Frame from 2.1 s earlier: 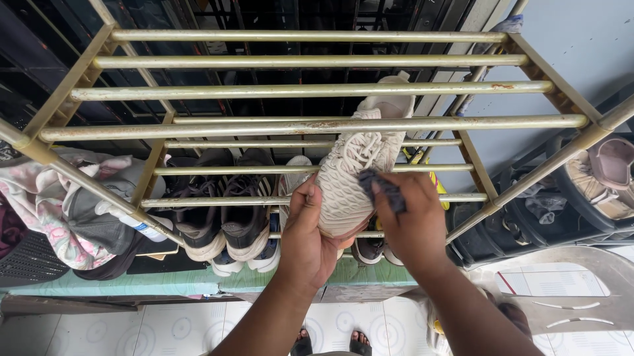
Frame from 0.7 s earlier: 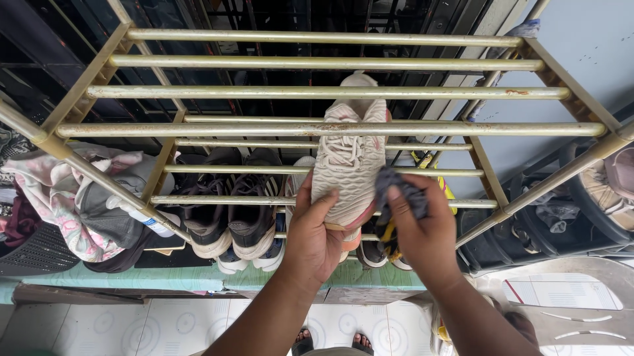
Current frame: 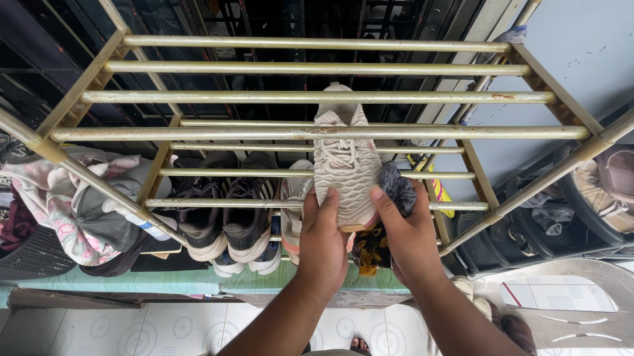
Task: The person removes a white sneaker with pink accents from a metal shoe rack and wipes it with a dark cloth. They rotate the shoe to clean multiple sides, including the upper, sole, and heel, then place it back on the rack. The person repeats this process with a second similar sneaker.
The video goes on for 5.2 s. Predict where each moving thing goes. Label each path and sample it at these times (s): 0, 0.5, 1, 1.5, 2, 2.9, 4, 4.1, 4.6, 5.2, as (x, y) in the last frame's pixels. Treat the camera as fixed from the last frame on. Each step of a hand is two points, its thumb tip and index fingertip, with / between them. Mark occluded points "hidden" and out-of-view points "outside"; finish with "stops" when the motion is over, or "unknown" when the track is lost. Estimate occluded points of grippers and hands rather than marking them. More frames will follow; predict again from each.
white knit sneaker with pink trim: (346, 160) (336, 178) (323, 172) (325, 175) (345, 172) (369, 196) (359, 192) (362, 191) (366, 194) (379, 189)
dark cloth with yellow pattern: (390, 203) (393, 204) (402, 199) (396, 205) (414, 203) (413, 209) (445, 187) (420, 195) (399, 198) (397, 197)
left hand: (331, 193)/(338, 178) (308, 172)/(353, 161) (304, 169)/(343, 159) (302, 174)/(344, 160) (331, 182)/(262, 145) (338, 213)/(310, 179) (323, 197)/(299, 173) (324, 195)/(301, 171) (330, 189)/(310, 171) (341, 184)/(322, 174)
right hand: (378, 192)/(386, 180) (392, 195)/(384, 176) (395, 205)/(403, 199) (407, 188)/(396, 175) (405, 201)/(407, 180) (410, 230)/(418, 210) (445, 198)/(452, 189) (419, 206)/(424, 195) (383, 220)/(394, 210) (384, 218)/(396, 212)

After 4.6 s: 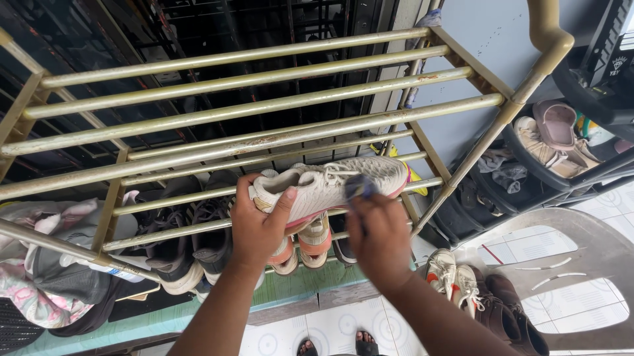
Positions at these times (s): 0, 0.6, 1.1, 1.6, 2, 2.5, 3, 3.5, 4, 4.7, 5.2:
white knit sneaker with pink trim: (330, 190) (338, 183) (332, 186) (346, 222) (355, 217) (292, 265) (302, 287) (332, 277) (383, 262) (349, 198) (345, 187)
dark cloth with yellow pattern: (360, 188) (358, 188) (410, 172) (434, 183) (336, 306) (321, 286) (365, 315) (424, 289) (434, 272) (427, 257) (447, 248)
left hand: (293, 192)/(271, 179) (301, 185)/(282, 179) (298, 198)/(271, 192) (313, 240)/(282, 227) (299, 266)/(287, 250) (223, 311)/(212, 298) (236, 342)/(217, 307) (269, 325)/(257, 301) (362, 325)/(338, 278) (383, 247)/(362, 229) (377, 230)/(354, 213)
right hand: (350, 212)/(357, 200) (350, 210)/(359, 202) (402, 191)/(411, 184) (435, 201)/(446, 191) (333, 338)/(333, 322) (321, 316)/(320, 300) (356, 337)/(366, 327) (443, 263)/(422, 254) (451, 235)/(428, 233) (434, 227)/(419, 229) (460, 220)/(439, 225)

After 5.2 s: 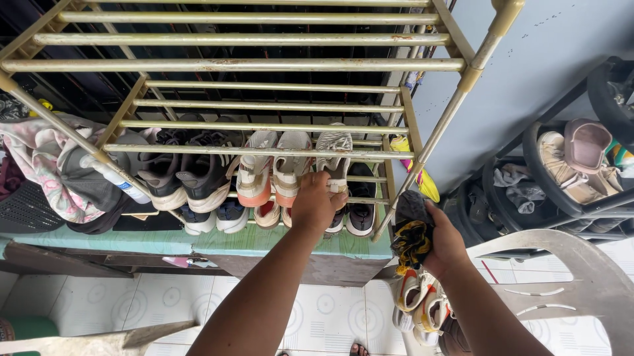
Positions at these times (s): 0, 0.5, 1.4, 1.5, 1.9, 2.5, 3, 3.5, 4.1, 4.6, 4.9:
white knit sneaker with pink trim: (334, 158) (345, 179) stops
dark cloth with yellow pattern: (411, 229) (433, 224) outside outside outside outside outside outside outside (386, 167) (324, 160)
white knit sneaker with pink trim: hidden hidden hidden hidden outside outside outside outside (439, 298) (306, 165) (308, 139)
left hand: (345, 197)/(328, 176) (323, 200)/(305, 175) (415, 292)/(454, 304) (449, 312)/(495, 329) outside outside outside outside (375, 253)/(383, 241) (263, 149)/(265, 129) (262, 127)/(266, 111)
right hand: (429, 205)/(409, 207) (445, 234)/(444, 212) outside outside outside outside outside outside outside (373, 175)/(398, 156) (320, 175)/(336, 151)

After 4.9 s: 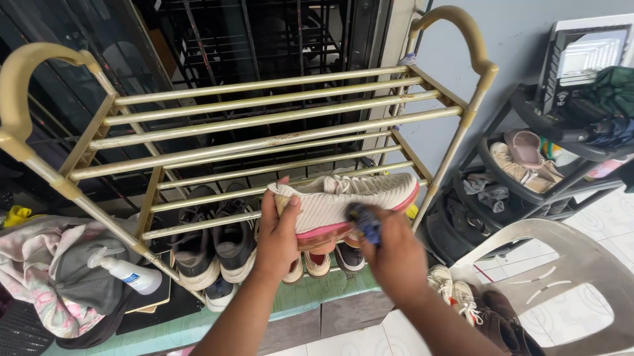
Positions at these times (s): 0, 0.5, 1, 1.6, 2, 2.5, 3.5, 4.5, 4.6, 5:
dark cloth with yellow pattern: (365, 222) (404, 186) (404, 186) (410, 179) (398, 187) (386, 204) (388, 206) (393, 198) (373, 208) (411, 184)
white knit sneaker with pink trim: (344, 204) (331, 189) stops
left hand: (295, 199)/(289, 180) (284, 184)/(277, 159) (289, 184)/(290, 165) (289, 189)/(290, 166) (293, 191)/(292, 165) (294, 188)/(293, 165) stops
right hand: (362, 236)/(376, 211) (395, 196)/(405, 182) (403, 194)/(409, 179) (406, 191)/(409, 176) (395, 203)/(393, 176) (395, 211)/(387, 188) (393, 213)/(384, 191) (388, 197)/(403, 186) (368, 210)/(383, 193) (403, 179)/(412, 172)

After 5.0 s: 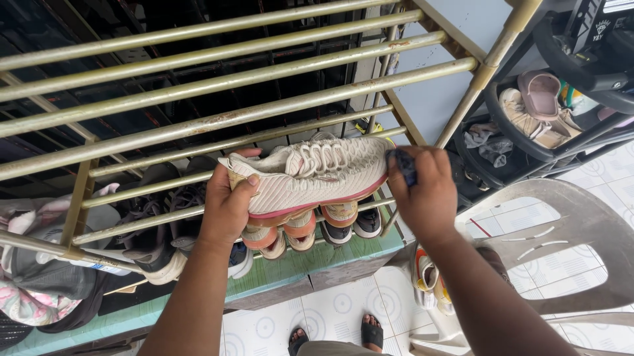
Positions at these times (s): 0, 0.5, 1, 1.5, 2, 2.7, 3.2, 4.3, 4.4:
dark cloth with yellow pattern: (402, 166) (408, 157) (407, 167) (414, 159) (399, 163) (390, 164) (367, 173) (342, 187) (359, 174)
white knit sneaker with pink trim: (309, 177) (308, 177) (306, 174) (309, 172) (307, 173) (309, 172) (315, 168) stops
left hand: (254, 179)/(258, 155) (254, 178)/(257, 154) (251, 169)/(258, 152) (247, 166)/(256, 150) (248, 165)/(257, 152) (254, 163)/(255, 152) (260, 167)/(263, 166) stops
right hand: (393, 160)/(404, 150) (391, 160)/(421, 140) (396, 169)/(410, 159) (402, 162)/(416, 147) (390, 167)/(408, 142) (385, 171)/(402, 147) (364, 183)/(366, 158) (339, 197)/(341, 173) (354, 184)/(359, 161)

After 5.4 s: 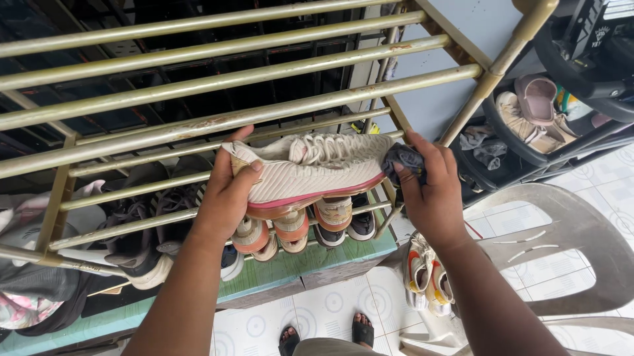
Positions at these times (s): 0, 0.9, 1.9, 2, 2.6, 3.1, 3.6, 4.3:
dark cloth with yellow pattern: (403, 162) (401, 159) (392, 176) (400, 166) (409, 168) (384, 168) (386, 166) (397, 170)
left hand: (260, 164)/(256, 132) (264, 173)/(253, 159) (260, 169)/(253, 157) (261, 169)/(254, 159) (258, 167)/(255, 160) (257, 163)/(255, 158) (258, 158)/(257, 155) (252, 155)/(252, 154)
right hand: (399, 167)/(409, 138) (400, 171)/(409, 147) (396, 191)/(386, 164) (400, 184)/(391, 157) (408, 187)/(401, 157) (391, 189)/(381, 157) (389, 184)/(386, 154) (399, 182)/(405, 161)

